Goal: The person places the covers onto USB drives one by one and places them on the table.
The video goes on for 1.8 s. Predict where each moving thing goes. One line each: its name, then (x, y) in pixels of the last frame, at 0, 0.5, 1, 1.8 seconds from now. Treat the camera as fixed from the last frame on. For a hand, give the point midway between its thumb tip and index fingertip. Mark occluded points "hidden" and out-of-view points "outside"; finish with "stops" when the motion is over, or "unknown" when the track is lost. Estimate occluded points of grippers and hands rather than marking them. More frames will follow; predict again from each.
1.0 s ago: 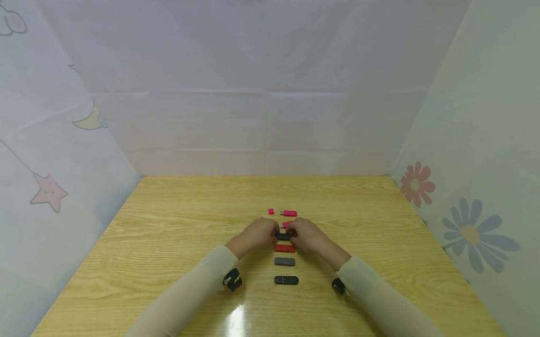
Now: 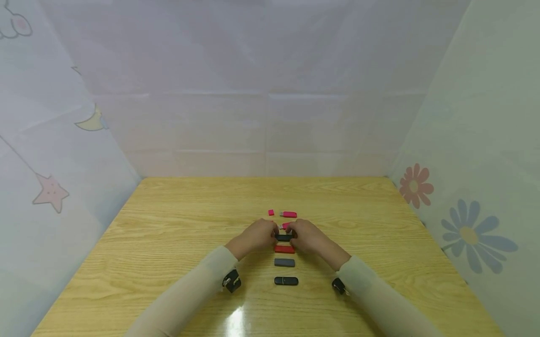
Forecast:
left hand: (283, 240) (279, 232) (277, 225) (277, 224)
right hand: (294, 240) (295, 233) (295, 227) (295, 226)

